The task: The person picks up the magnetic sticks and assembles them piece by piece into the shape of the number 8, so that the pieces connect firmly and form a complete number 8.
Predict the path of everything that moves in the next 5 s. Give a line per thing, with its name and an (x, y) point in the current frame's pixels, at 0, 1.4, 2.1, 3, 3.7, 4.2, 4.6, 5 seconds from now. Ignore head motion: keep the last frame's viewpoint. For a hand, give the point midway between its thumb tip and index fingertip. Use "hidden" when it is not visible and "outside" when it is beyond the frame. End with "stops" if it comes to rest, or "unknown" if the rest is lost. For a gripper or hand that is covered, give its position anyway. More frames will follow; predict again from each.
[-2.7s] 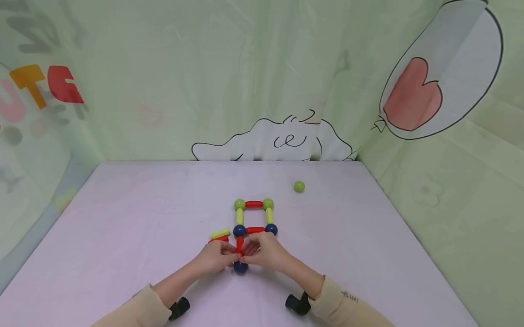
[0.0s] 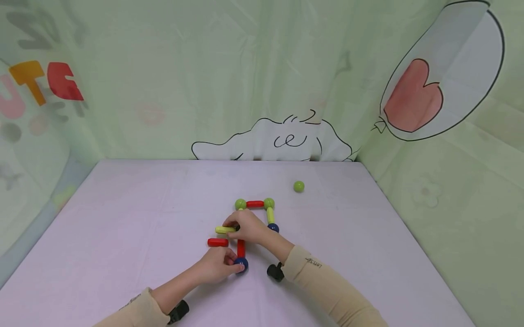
magnetic stick and ball assembly: (253, 229) (254, 228) (254, 219) (255, 218) (254, 218) (255, 218) (251, 217) (248, 216)
yellow magnetic stick: (226, 230) (246, 226) (261, 237) (260, 249) (259, 250) (259, 250) (257, 247) (252, 246)
left hand: (253, 266) (253, 264) (253, 252) (254, 251) (254, 251) (254, 250) (251, 248) (247, 247)
right hand: (237, 231) (258, 227) (271, 237) (272, 250) (277, 235) (285, 217) (281, 217) (277, 216)

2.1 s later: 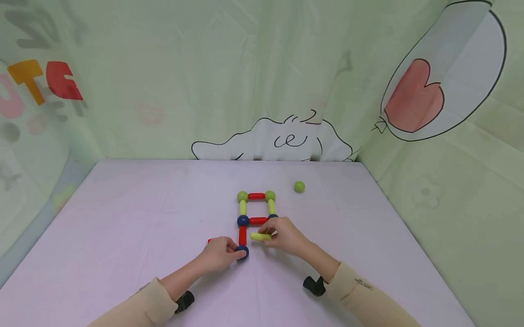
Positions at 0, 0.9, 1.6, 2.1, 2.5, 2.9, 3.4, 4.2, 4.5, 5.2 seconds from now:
yellow magnetic stick: (261, 237) (261, 249) (260, 251) (260, 251) (257, 248) (252, 246) stops
green magnetic ball: (299, 186) (299, 186) (299, 186) (299, 186) (299, 186) (299, 186) (299, 186) (300, 187) (299, 187) (296, 197)
left hand: (254, 253) (255, 251) (254, 252) (254, 251) (251, 249) (247, 247) (230, 241) (261, 245) (266, 244) (265, 248)
right hand: (272, 238) (273, 250) (277, 235) (286, 217) (281, 217) (278, 216) (282, 211) (311, 185) (310, 185) (308, 195)

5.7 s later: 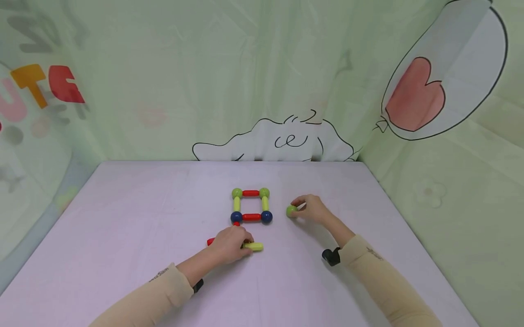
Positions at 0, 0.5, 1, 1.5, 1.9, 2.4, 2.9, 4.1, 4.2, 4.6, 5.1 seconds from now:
green magnetic ball: (292, 212) (284, 230) (272, 243) (270, 247) stops
red magnetic stick: (211, 242) (211, 242) (211, 242) (211, 242) (211, 242) (211, 242) (219, 240) (257, 226) (259, 227) (268, 230) (268, 231)
left hand: (265, 248) (266, 248) (266, 248) (266, 249) (266, 248) (241, 233) (233, 241) (268, 224) (270, 225) (277, 230) (279, 233)
right hand: (303, 209) (296, 228) (285, 240) (282, 246) (281, 246) (281, 245) (282, 246) stops

